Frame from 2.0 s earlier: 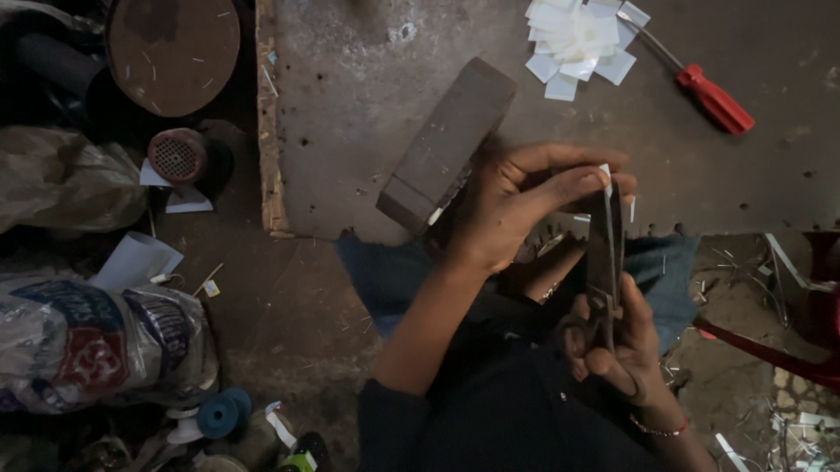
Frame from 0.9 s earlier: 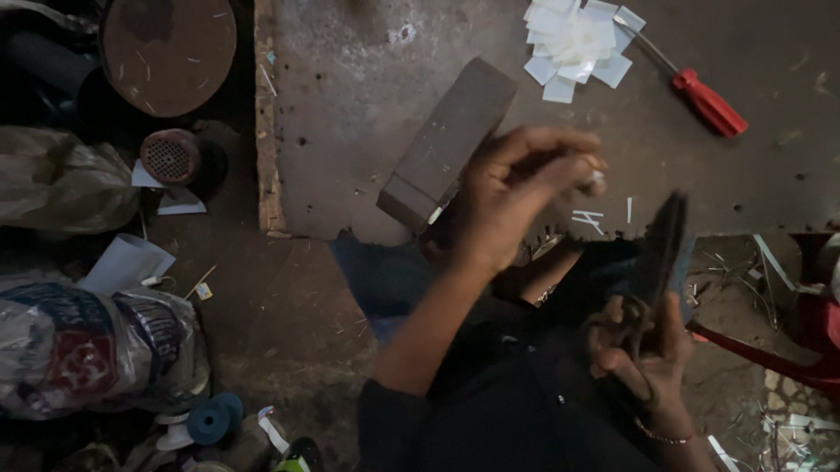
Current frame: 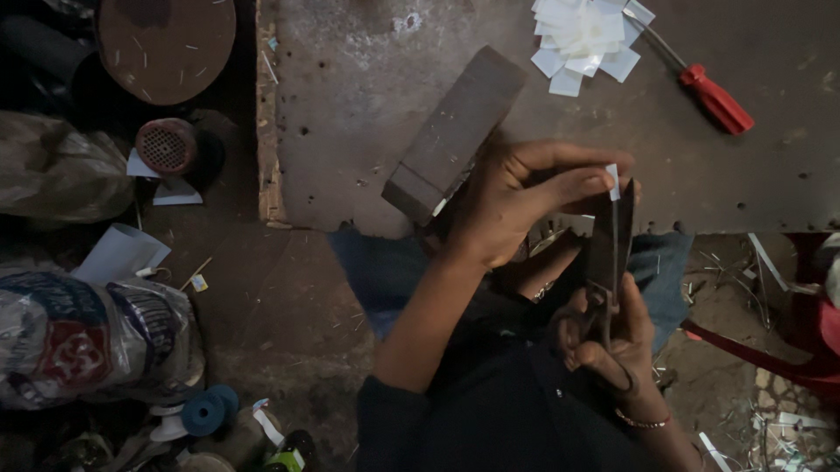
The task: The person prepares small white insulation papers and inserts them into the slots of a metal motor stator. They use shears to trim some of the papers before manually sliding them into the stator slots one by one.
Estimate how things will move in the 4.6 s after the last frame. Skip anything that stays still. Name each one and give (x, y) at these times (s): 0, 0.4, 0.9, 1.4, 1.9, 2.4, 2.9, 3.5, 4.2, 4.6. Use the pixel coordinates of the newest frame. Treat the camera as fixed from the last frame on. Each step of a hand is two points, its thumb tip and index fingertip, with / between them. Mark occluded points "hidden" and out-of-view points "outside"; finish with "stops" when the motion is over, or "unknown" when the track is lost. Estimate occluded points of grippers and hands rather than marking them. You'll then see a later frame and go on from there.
large metal shears: (606, 286) (605, 285) (615, 290) (640, 285) (811, 106) (819, 96) stops
small white insulation paper: (613, 181) (615, 186) (626, 191) (629, 202) (625, 201) (595, 261) (554, 236) (484, 154) (480, 156) hidden
left hand: (596, 179)/(611, 166) (599, 185)/(611, 177) (610, 187)/(632, 171) (615, 196)/(637, 185) (606, 213)/(614, 214) (591, 297)/(591, 271) (502, 263)/(497, 252) (344, 129)/(425, 97) (396, 104)/(437, 92) (408, 109)/(444, 100)
right hand: (582, 359)/(618, 267) (584, 357)/(614, 264) (576, 349)/(602, 282) (605, 355)/(626, 292) (819, 215)/(820, 198) (619, 270)/(618, 257) (556, 238)/(570, 219) (502, 159)/(513, 156) (507, 161)/(519, 154) (505, 144)/(532, 155)

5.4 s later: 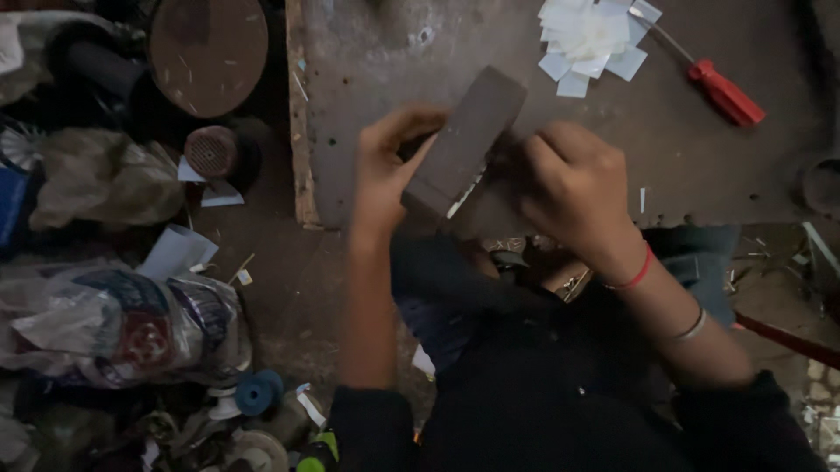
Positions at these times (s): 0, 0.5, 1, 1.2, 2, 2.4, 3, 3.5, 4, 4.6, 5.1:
large metal shears: (827, 118) (827, 118) (827, 118) (827, 118) (838, 112) outside (797, 237) (667, 284) (706, 249) (650, 294) (635, 307)
metal motor stator: (466, 144) (473, 148) (465, 156) (463, 157) (458, 175) stops
small white insulation paper: hidden hidden hidden hidden hidden hidden hidden hidden hidden (614, 149) (623, 198)
small stack of white insulation papers: hidden hidden hidden hidden hidden hidden hidden (609, 83) (609, 87) (565, 133) (565, 133)
left hand: (447, 132)/(449, 108) (395, 159)/(419, 135) (450, 150)/(450, 162) (445, 119)/(457, 142) (607, 161)/(588, 113) (602, 122)/(605, 77) (587, 112)/(609, 65) (585, 145)/(598, 123) (628, 113)/(611, 91) (611, 151)/(609, 134) (605, 201)/(619, 179)
right hand: (528, 173)/(527, 145) (533, 150)/(547, 153) (571, 152)/(587, 155) (591, 149)/(589, 119) (829, 205)/outside (808, 232)/(832, 217) (768, 332)/(766, 286) (659, 358)/(620, 315) (647, 299)/(657, 273) (639, 357)/(615, 309) (634, 372)/(601, 334)

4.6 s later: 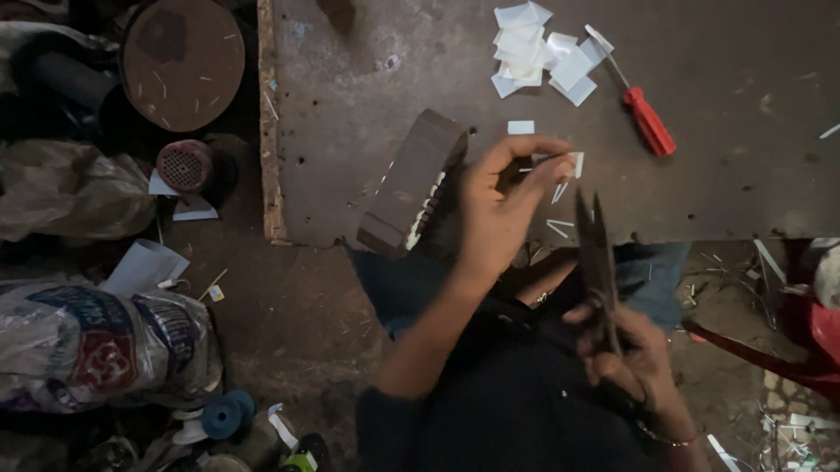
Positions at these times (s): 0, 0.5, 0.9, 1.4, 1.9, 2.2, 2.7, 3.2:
large metal shears: (604, 299) (592, 312) (595, 310) (616, 321) (592, 316) (591, 316) (626, 315) (737, 157)
small white insulation paper: (567, 164) (576, 209) (583, 213) (577, 204) (577, 214) (584, 222) (588, 227) (565, 247)
left hand: (564, 165)/(562, 150) (560, 212)/(571, 191) (565, 216)/(574, 203) (570, 207)/(568, 187) (566, 214)/(580, 197) (571, 225)/(584, 207) (571, 223)/(588, 207) (559, 268)/(557, 262)
right hand: (598, 361)/(577, 315) (595, 375)/(565, 340) (576, 367)/(562, 330) (602, 383)/(581, 327) (590, 379)/(558, 337) (582, 380)/(560, 334) (598, 346)/(610, 321) (744, 233)/(747, 195)

